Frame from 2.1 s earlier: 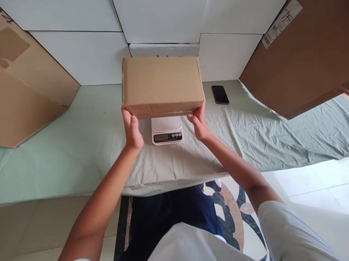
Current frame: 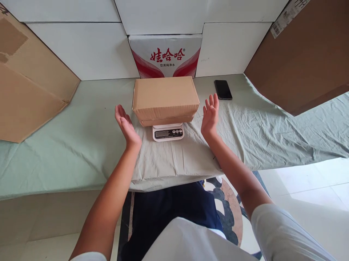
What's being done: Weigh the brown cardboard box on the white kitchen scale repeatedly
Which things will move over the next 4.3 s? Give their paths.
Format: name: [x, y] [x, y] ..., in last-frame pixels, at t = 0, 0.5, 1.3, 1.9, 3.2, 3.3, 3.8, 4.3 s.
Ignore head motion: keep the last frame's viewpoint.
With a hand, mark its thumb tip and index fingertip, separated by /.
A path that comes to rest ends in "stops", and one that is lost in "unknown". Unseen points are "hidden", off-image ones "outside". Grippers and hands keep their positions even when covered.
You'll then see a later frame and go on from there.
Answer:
small brown cardboard box: [165, 100] [165, 100] [165, 100] [165, 101] [162, 81] [162, 81] stops
left hand: [118, 118]/[116, 105] [122, 117]/[121, 105] [127, 118]/[127, 104] [130, 116]/[136, 105] [139, 90]/[135, 82] [139, 91]/[137, 83] stops
right hand: [212, 105]/[216, 92] [207, 105]/[210, 94] [205, 106]/[205, 95] [198, 109]/[198, 97] [183, 81]/[181, 73] [183, 82]/[182, 75] [182, 88]/[184, 78] [181, 88]/[182, 79]

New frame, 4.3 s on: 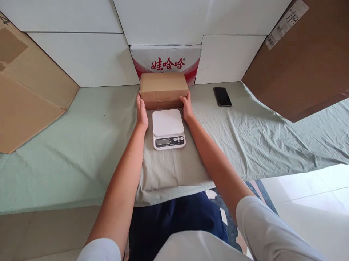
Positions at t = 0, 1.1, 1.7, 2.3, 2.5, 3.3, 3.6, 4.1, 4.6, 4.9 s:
small brown cardboard box: [164, 91] [162, 90] [163, 91] [163, 90] [162, 87] [168, 103] [168, 108] stops
left hand: [138, 98]/[139, 91] [124, 97]/[129, 92] [144, 100]/[147, 95] [147, 102]/[148, 97] [145, 101]/[147, 97] [143, 137]/[142, 119] [148, 140]/[144, 121] [150, 139]/[144, 119] stops
right hand: [181, 96]/[183, 87] [192, 93]/[192, 89] unknown

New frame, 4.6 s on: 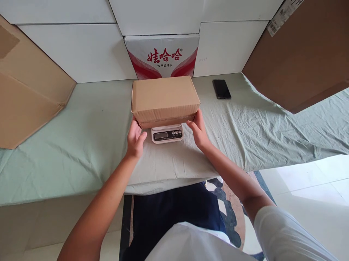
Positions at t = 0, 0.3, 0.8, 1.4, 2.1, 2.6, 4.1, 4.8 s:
small brown cardboard box: [165, 102] [165, 101] [166, 102] [166, 102] [166, 102] [166, 102] [164, 88] [163, 85]
left hand: [147, 132]/[141, 113] [147, 132]/[140, 112] [128, 122]/[122, 105] [126, 120]/[124, 105] [127, 119]/[124, 105] [128, 119]/[126, 105] [126, 103]/[140, 96] [126, 89]/[141, 85]
right hand: [187, 121]/[188, 107] [188, 120]/[189, 106] [207, 111]/[209, 99] [206, 109]/[204, 104] [206, 108]/[202, 106] [206, 108]/[201, 106] [194, 97]/[191, 86] [182, 86]/[186, 82]

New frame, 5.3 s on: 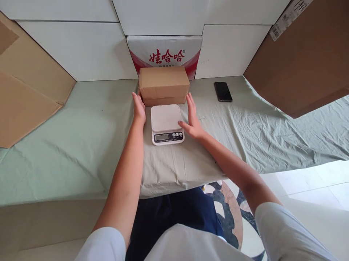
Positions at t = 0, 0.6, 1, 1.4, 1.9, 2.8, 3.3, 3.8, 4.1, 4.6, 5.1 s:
small brown cardboard box: [164, 86] [165, 85] [163, 81] [167, 102] stops
left hand: [129, 90]/[144, 86] [133, 90]/[147, 87] [126, 93]/[143, 83] [129, 130]/[144, 112] [132, 129]/[144, 113] [133, 127]/[144, 112] [133, 128]/[143, 112] [124, 126]/[130, 107] [119, 123]/[124, 106] [119, 121]/[124, 105] [122, 120]/[128, 106]
right hand: [179, 120]/[185, 93] [183, 90]/[184, 85] [185, 93]/[190, 75] [193, 120]/[197, 99] [193, 121]/[197, 99] [193, 120]/[197, 99] [193, 119]/[194, 99] [201, 116]/[203, 97] [210, 109]/[209, 97] [208, 108]/[204, 100] [207, 108]/[200, 101]

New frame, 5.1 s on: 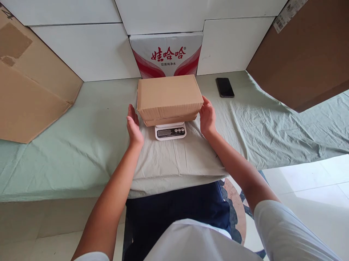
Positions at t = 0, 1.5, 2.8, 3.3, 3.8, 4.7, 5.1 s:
small brown cardboard box: [170, 100] [169, 100] [170, 90] [165, 80] [166, 84] stops
right hand: [207, 103]/[201, 97] [206, 103]/[197, 99] [203, 98]/[194, 88] [189, 79]/[184, 75] [189, 82]/[187, 77] [206, 82]/[202, 78] [190, 83]/[187, 79]

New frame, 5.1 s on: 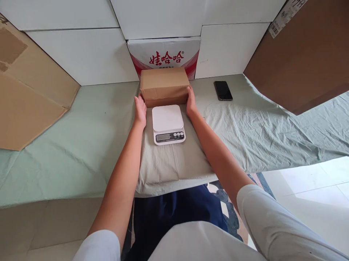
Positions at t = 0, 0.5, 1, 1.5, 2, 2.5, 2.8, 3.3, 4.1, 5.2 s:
small brown cardboard box: [165, 87] [165, 87] [164, 88] [161, 85] [164, 97] [164, 105] stops
left hand: [132, 94]/[144, 89] [138, 94]/[148, 90] [135, 94]/[143, 90] [136, 95]/[144, 90] [131, 125]/[134, 109] [134, 130]/[140, 115] [134, 130]/[141, 114] [134, 129]/[143, 115] [133, 129]/[141, 113] [111, 119]/[122, 109]
right hand: [188, 87]/[186, 83] [184, 89]/[181, 84] [186, 88]/[187, 84] [183, 86]/[180, 79] [193, 108]/[189, 94] [191, 117]/[189, 103] [192, 114]/[191, 100] [193, 114]/[190, 100] [193, 114]/[191, 99] [210, 107]/[205, 102]

